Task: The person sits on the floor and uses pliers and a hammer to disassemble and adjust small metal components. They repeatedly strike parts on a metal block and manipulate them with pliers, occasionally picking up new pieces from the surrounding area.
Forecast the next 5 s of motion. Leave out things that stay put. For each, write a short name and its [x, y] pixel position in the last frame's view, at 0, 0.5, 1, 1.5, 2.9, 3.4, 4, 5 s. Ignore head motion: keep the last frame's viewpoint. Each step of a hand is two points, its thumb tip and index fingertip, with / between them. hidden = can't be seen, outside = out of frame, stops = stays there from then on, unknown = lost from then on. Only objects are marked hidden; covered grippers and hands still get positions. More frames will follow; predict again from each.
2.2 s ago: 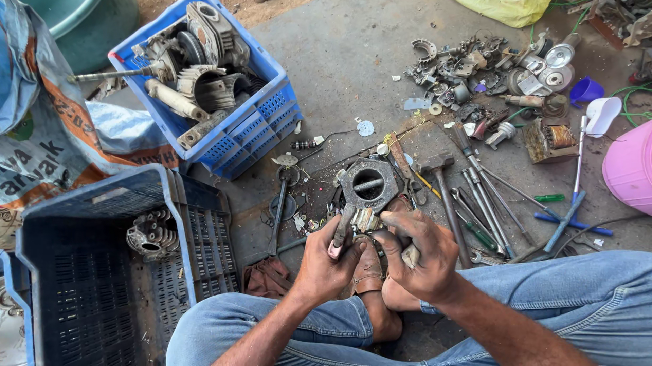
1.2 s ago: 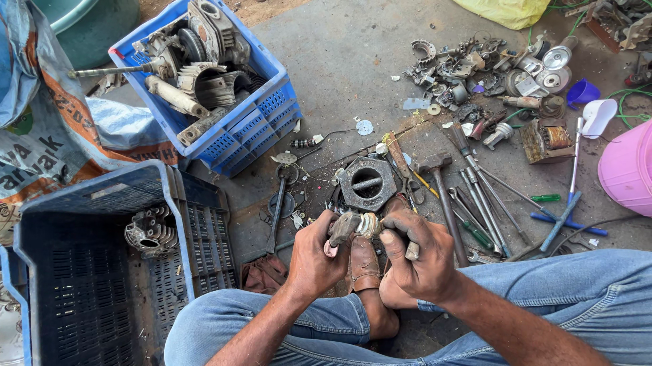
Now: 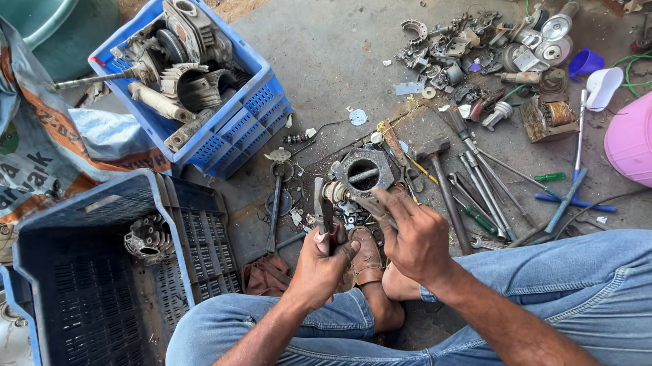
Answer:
pink and red handled pliers: [324, 226] [329, 230] [330, 229] [323, 216] [345, 252] [341, 240] [320, 231] [345, 244]
grey needle-nose pliers: [375, 208] [374, 195] [369, 198] [363, 212] [391, 196] [385, 200] [393, 246] [413, 211]
small round component of stacked discs: [335, 192] [338, 192] [340, 193] [342, 193] [359, 202] [351, 197] [361, 223] [354, 199]
left hand: [357, 244]/[345, 249] [363, 250]/[348, 260] [360, 253]/[353, 260] [332, 225]/[324, 223] [376, 271]/[365, 270] [365, 263]/[357, 266] [327, 227]/[314, 221] [375, 262]/[368, 266]
right hand: [379, 214]/[376, 186] [382, 195]/[384, 155] [358, 193]/[369, 181] [351, 221]/[358, 217] [396, 188]/[397, 161] [386, 190]/[396, 181] [397, 270]/[401, 283] [413, 225]/[401, 197]

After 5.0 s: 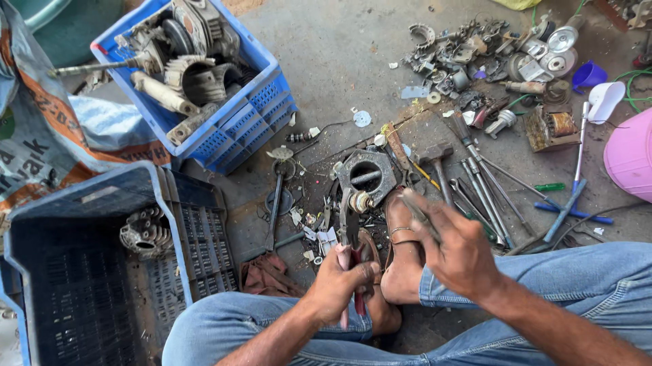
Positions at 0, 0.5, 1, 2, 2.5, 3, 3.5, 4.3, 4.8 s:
pink and red handled pliers: [348, 246] [355, 261] [357, 262] [345, 228] [324, 255] [356, 289] [343, 246] [348, 252] [334, 220]
grey needle-nose pliers: [420, 216] [411, 198] [412, 203] [382, 213] [405, 296] [443, 316] [395, 198] [390, 201] [379, 212]
small round component of stacked discs: [360, 201] [372, 208] [379, 211] [365, 202] [376, 279] [411, 314] [355, 197] stops
left hand: [378, 266]/[371, 269] [382, 283]/[371, 273] [382, 288]/[372, 279] [357, 245]/[352, 247] [337, 234]/[323, 233] [355, 277]/[349, 267] [372, 262]/[362, 267] [378, 269]/[369, 267] [337, 229]/[330, 227]
right hand: [419, 230]/[409, 202] [433, 192]/[407, 162] [423, 188]/[409, 165] [371, 218]/[382, 213] [409, 334]/[402, 321] [454, 339]/[454, 352] [397, 205]/[395, 178] [388, 192]/[398, 176] [369, 225]/[378, 216]

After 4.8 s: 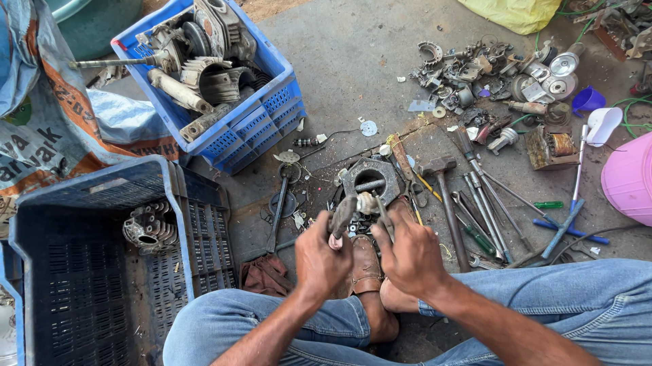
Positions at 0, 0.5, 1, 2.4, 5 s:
pink and red handled pliers: [340, 224] [351, 286] [340, 224] [351, 226] hidden
grey needle-nose pliers: [385, 218] [443, 318] [410, 220] [415, 197] [415, 197]
small round component of stacked discs: [366, 203] [401, 317] [360, 203] [378, 215] hidden
left hand: [343, 232]/[336, 231] [350, 258]/[344, 252] [361, 247]/[348, 247] [353, 235]/[342, 234] unknown
right hand: [374, 230]/[383, 222] [455, 332]/[480, 353] [413, 231]/[422, 221] [394, 208]/[390, 230] outside

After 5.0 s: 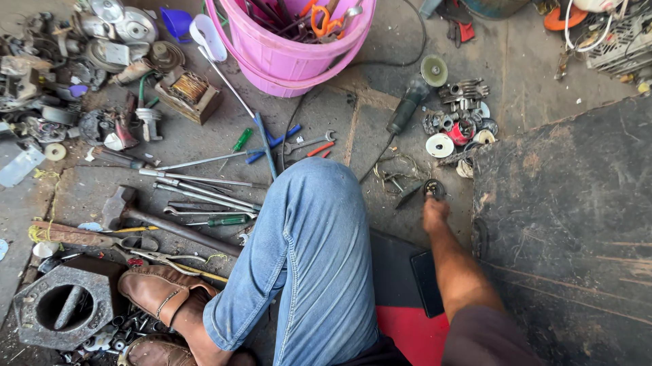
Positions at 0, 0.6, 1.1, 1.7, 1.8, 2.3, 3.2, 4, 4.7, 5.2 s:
small round component of stacked discs: hidden hidden outside outside outside outside outside outside outside [29, 341]
right hand: [426, 175]/[430, 189] [443, 184]/[448, 184] [294, 152]/[293, 128] outside outside outside outside outside outside [47, 353]/[17, 340]

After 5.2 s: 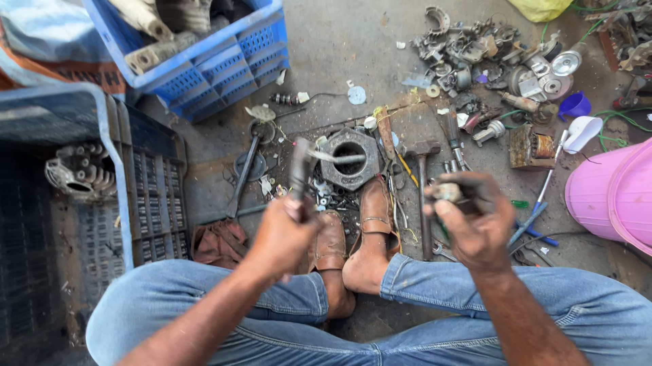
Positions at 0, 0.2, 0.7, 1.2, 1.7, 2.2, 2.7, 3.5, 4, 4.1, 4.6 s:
pink and red handled pliers: [297, 188] [336, 209] [347, 219] [281, 186] [315, 197] [337, 213] [347, 225] [348, 231] stops
small round component of stacked discs: [446, 192] [420, 199] [379, 201] [394, 194] [386, 197] [386, 197] [388, 199] [382, 204] stops
short metal shaft: [323, 156] [362, 191] hidden hidden hidden hidden hidden hidden hidden hidden hidden
left hand: [325, 223]/[312, 229] [353, 245]/[333, 246] [342, 247]/[339, 231] [298, 212]/[302, 180] [319, 234]/[327, 216] [331, 247]/[341, 225] [339, 259]/[346, 231] [339, 259]/[343, 238] [340, 257]/[343, 242] [341, 257]/[341, 242] [340, 256]/[341, 237]
right hand: [440, 206]/[442, 185] [419, 206]/[411, 185] [385, 207]/[385, 204] [378, 194]/[379, 181] [386, 209]/[386, 186] [386, 215]/[391, 186] [386, 217]/[394, 191] [383, 219]/[391, 199] [381, 219]/[393, 199] [379, 220]/[392, 200] [383, 217]/[389, 193]

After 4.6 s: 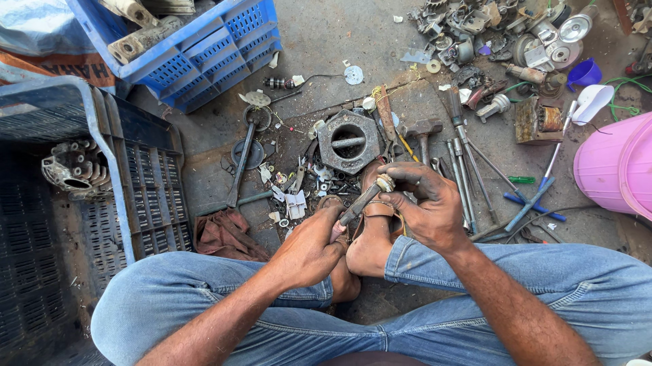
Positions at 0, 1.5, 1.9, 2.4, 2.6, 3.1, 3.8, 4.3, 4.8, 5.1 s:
pink and red handled pliers: [351, 213] [347, 213] [346, 212] [309, 169] [304, 161] [313, 158] [316, 156] stops
small round component of stacked discs: [385, 183] [376, 188] [373, 184] [323, 142] [316, 139] [325, 140] hidden hidden hidden hidden
hammer: [425, 150] [425, 150] [425, 150] [425, 150] [425, 150] [409, 150] [292, 131] [276, 115] [271, 124] [287, 140]
left hand: [342, 238]/[343, 219] [342, 241]/[341, 223] [346, 243]/[341, 216] [313, 189]/[308, 184] [306, 178]/[301, 179] [319, 177]/[314, 174] stops
right hand: [384, 196]/[389, 171] [380, 199]/[384, 186] [371, 195]/[380, 182] [389, 164]/[403, 147] [410, 172]/[437, 159] [413, 174]/[429, 165] [362, 181]/[367, 154] [374, 172]/[377, 141] [368, 170]/[368, 139] [361, 177]/[360, 148]

